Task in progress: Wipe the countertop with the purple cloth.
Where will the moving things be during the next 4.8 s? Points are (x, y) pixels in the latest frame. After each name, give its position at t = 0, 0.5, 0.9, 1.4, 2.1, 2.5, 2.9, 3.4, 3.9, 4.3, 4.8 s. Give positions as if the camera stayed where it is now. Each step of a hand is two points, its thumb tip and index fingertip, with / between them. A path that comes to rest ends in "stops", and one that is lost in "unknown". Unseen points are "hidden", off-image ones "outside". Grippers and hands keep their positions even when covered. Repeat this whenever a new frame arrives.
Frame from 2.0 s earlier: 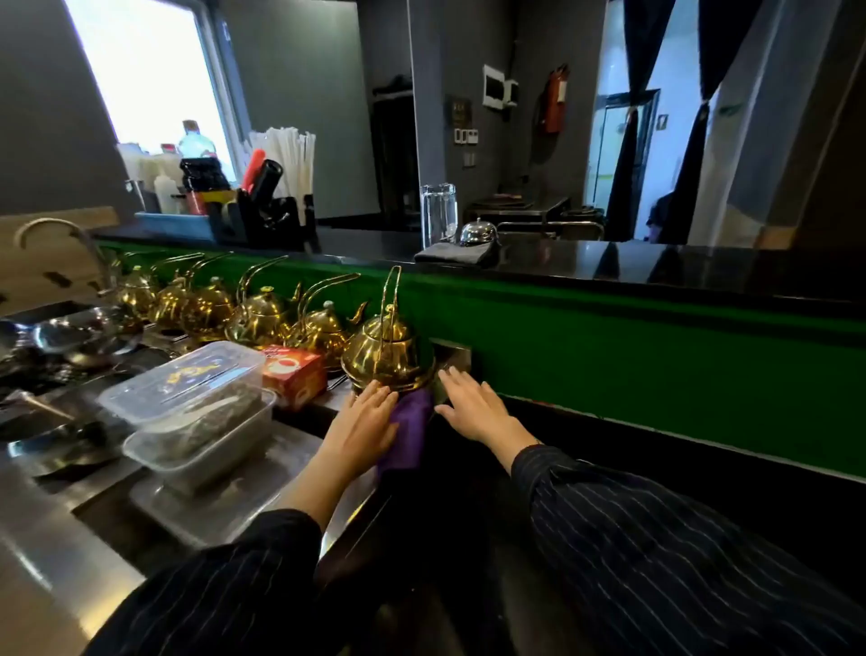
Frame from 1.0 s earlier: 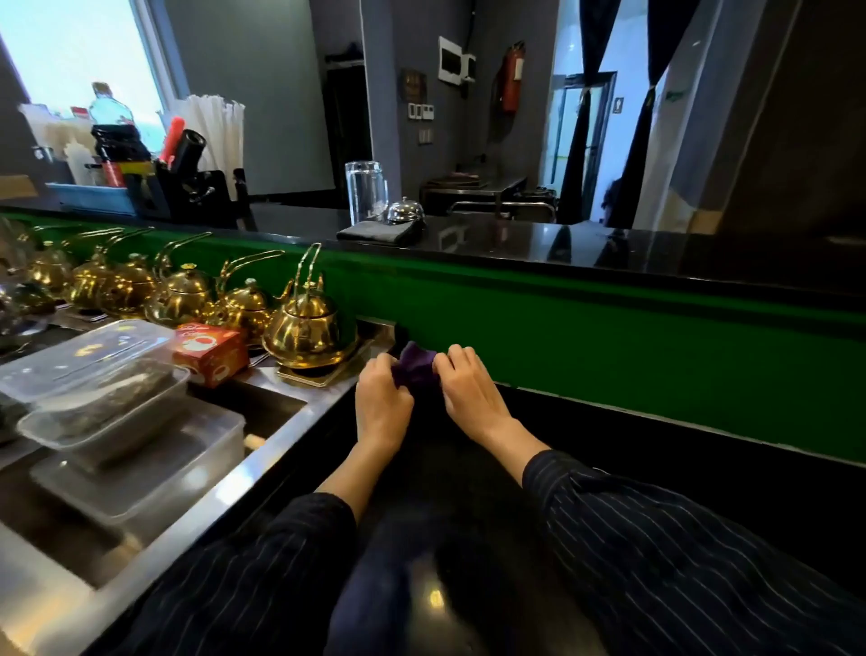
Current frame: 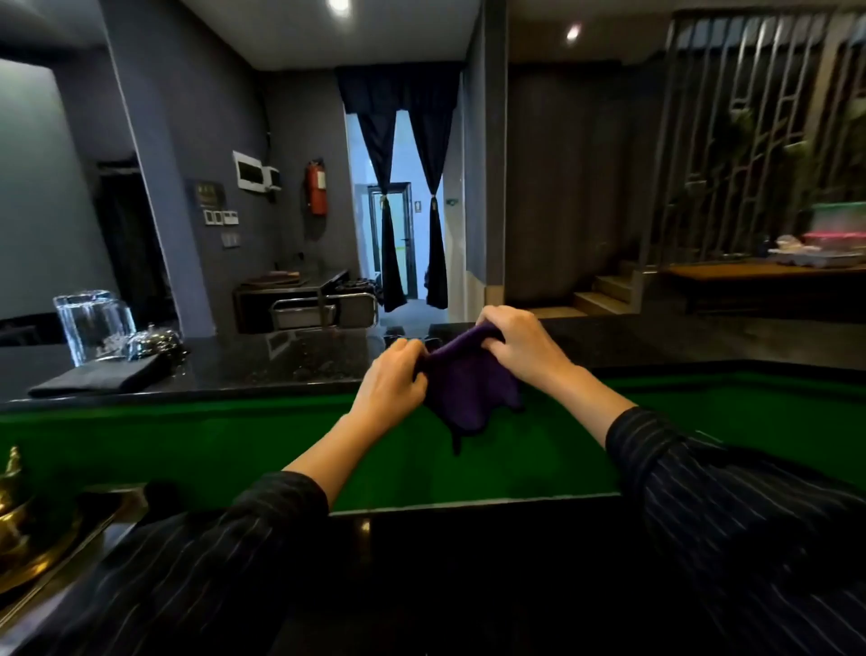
purple cloth: (467, 380) (430, 350) (441, 354) (438, 345) (473, 340) (467, 334) (449, 334) (442, 332) (424, 332) (401, 336) (400, 334)
left hand: (417, 375)/(422, 364) (390, 336)/(399, 329) (396, 341)/(400, 337) (378, 341)/(381, 330) (377, 343)/(376, 342) (369, 349)/(376, 353) (367, 350)/(378, 346) (355, 352)/(370, 349) (337, 351)/(353, 349) (320, 358)/(328, 361) (319, 358)/(329, 349)
right hand: (485, 341)/(480, 337) (473, 333)/(460, 330) (410, 351)/(413, 345) (394, 353)/(406, 346) (443, 339)/(449, 333) (412, 328)/(428, 327) (422, 341)/(419, 334) (420, 339)/(419, 331) (401, 343)/(400, 335) (367, 344)/(363, 356) (377, 341)/(378, 335)

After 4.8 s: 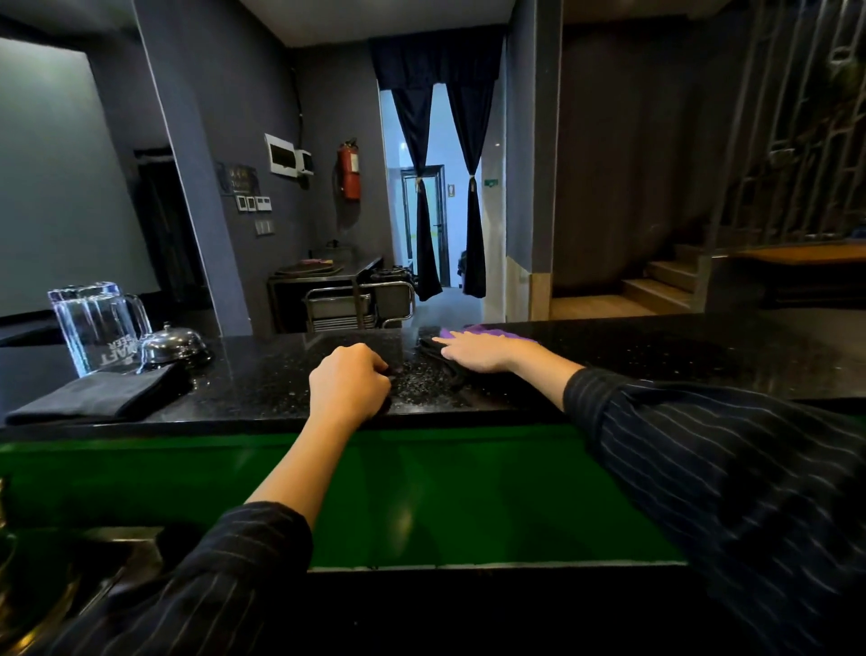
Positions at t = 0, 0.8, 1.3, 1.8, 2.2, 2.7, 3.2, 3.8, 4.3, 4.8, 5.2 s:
purple cloth: (476, 338) (419, 333) (455, 337) (508, 339) (467, 354) (460, 355) (612, 359) (493, 362) (609, 365) (609, 351) (503, 370)
left hand: (376, 374)/(388, 360) (373, 373)/(388, 362) (371, 374)/(385, 365) (362, 374)/(381, 371) (358, 375)/(378, 372) (358, 376)/(377, 371) (355, 384)/(382, 373) (378, 372)/(377, 360) (388, 376)/(380, 373) stops
right hand: (447, 347)/(444, 338) (407, 341)/(409, 333) (414, 354)/(415, 341) (453, 348)/(453, 334) (410, 368)/(406, 352) (389, 367)/(395, 350) (542, 365)/(543, 346) (420, 368)/(435, 353) (533, 366)/(532, 350) (531, 352)/(542, 337) (432, 383)/(432, 364)

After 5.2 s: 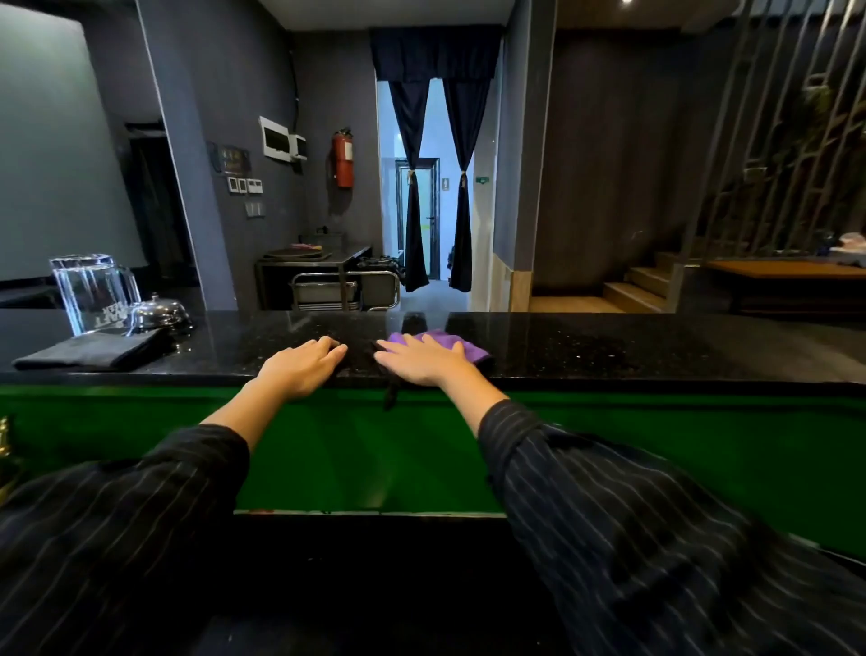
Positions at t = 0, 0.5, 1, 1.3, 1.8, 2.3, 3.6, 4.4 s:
purple cloth: (438, 348) (650, 339) (541, 327) (631, 329) (527, 318) (557, 317) (398, 342) (318, 341)
left hand: (339, 348)/(338, 345) (350, 348)/(337, 342) (348, 345)/(334, 352) (387, 342)/(345, 343) (384, 347)/(363, 337) (387, 349)/(348, 348) (321, 349)/(335, 350) (265, 397)/(259, 348)
right hand: (376, 353)/(381, 340) (586, 332)/(593, 327) (482, 330)/(487, 321) (567, 326)/(574, 325) (469, 319)/(481, 312) (491, 317)/(514, 316) (336, 346)/(348, 334) (255, 342)/(272, 333)

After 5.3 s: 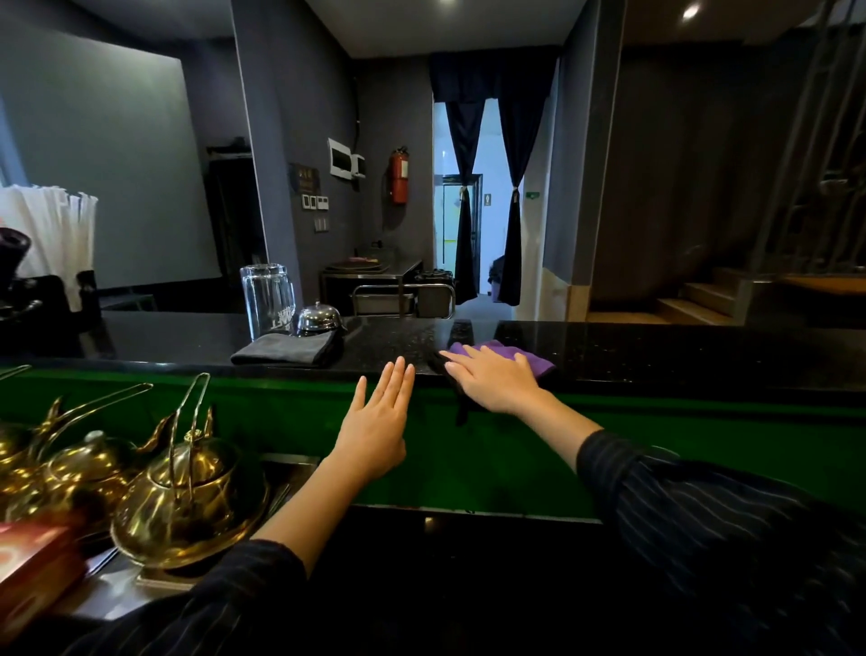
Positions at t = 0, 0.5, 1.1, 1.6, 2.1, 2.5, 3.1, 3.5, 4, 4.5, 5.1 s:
purple cloth: (499, 360) (451, 347) (519, 348) (450, 331) (446, 316) (517, 323) (451, 325) (553, 327) (540, 338) (576, 356) (802, 369)
left hand: (394, 429)/(406, 361) (382, 432)/(402, 368) (418, 355)/(410, 327) (413, 346)/(407, 320) (413, 349)/(421, 332) (416, 348)/(424, 337) (418, 349)/(422, 336) (416, 348)/(431, 336) (413, 349)/(423, 340) (514, 357)/(506, 365) (626, 384)/(578, 353)
right hand: (449, 362)/(444, 348) (395, 351)/(398, 341) (455, 350)/(461, 340) (396, 335)/(410, 328) (428, 321)/(443, 318) (491, 327)/(507, 326) (398, 329)/(408, 322) (497, 325)/(505, 320) (479, 339)/(489, 330) (519, 360)/(517, 344) (724, 358)/(719, 350)

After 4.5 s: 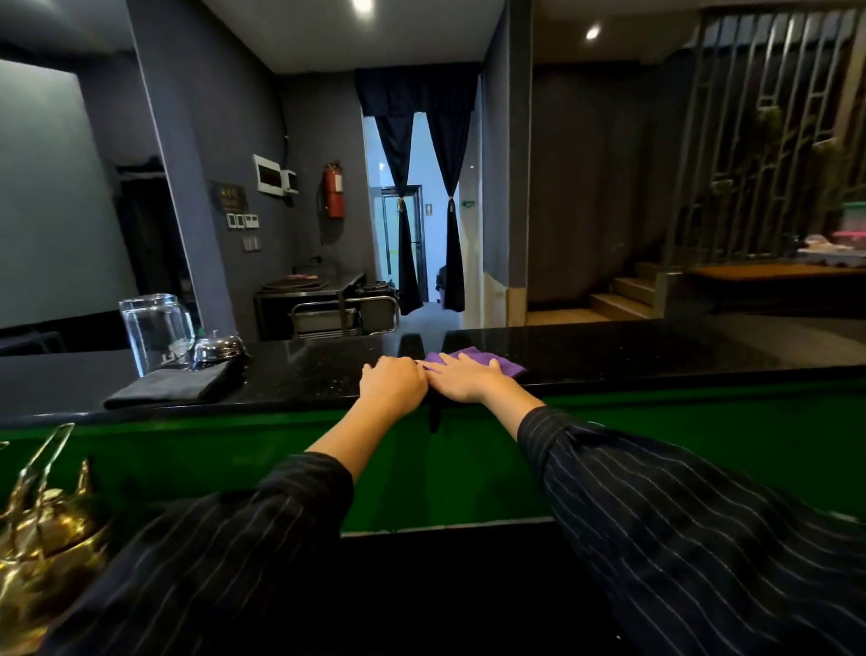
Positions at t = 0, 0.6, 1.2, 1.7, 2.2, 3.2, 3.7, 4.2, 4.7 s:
purple cloth: (474, 364) (670, 357) (540, 355) (692, 352) (648, 364) (681, 329) (577, 334) (605, 349) (612, 356)
left hand: (411, 371)/(408, 380) (515, 388)/(477, 361) (507, 392)/(478, 361) (514, 392)/(481, 363) (517, 393)/(481, 362) (526, 388)/(482, 359) (521, 392)/(483, 362) (513, 393)/(483, 362) (495, 397)/(480, 363)
right hand: (416, 374)/(419, 357) (604, 354)/(605, 346) (488, 362)/(484, 350) (632, 351)/(627, 341) (592, 359)/(592, 354) (624, 329)/(628, 324) (527, 335)/(530, 330) (557, 355)/(551, 343) (552, 352)/(560, 343)

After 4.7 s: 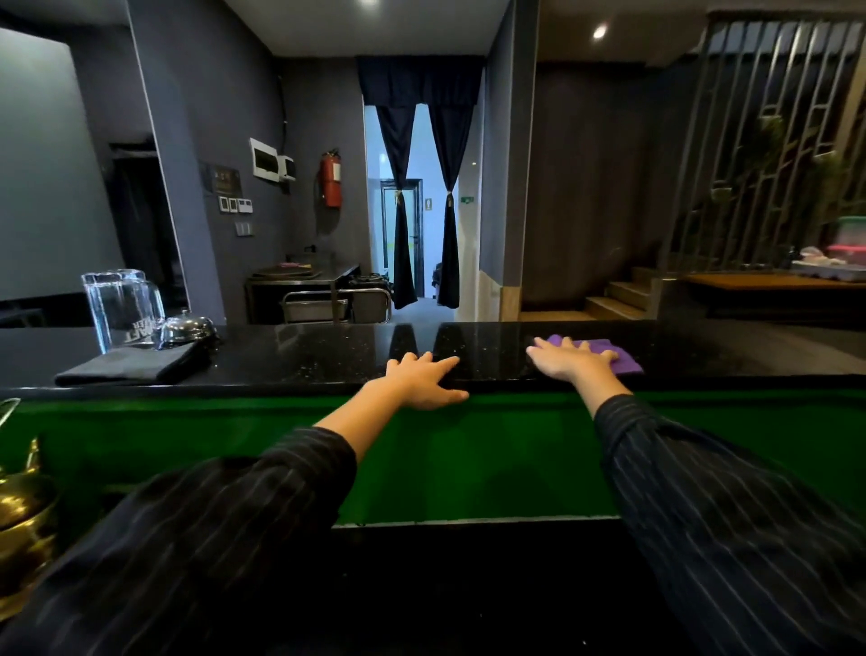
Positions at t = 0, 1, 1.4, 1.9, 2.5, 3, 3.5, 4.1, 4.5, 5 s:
purple cloth: (591, 354) (533, 337) (492, 332) (377, 337) (475, 358) (532, 372) (370, 367) (511, 369) (461, 351) (336, 340)
left hand: (466, 391)/(455, 355) (352, 387)/(328, 351) (354, 393)/(333, 349) (354, 391)/(333, 355) (309, 430)/(282, 367) (303, 443)/(276, 372) (281, 450)/(276, 375) (221, 414)/(239, 363) (266, 398)/(248, 374) (261, 392)/(249, 378)
right hand: (530, 348)/(541, 340) (477, 334)/(492, 329) (422, 332)/(452, 333) (323, 341)/(340, 330) (424, 360)/(427, 345) (474, 355)/(483, 351) (304, 365)/(318, 349) (447, 363)/(455, 350) (389, 348)/(411, 339) (272, 346)/(286, 336)

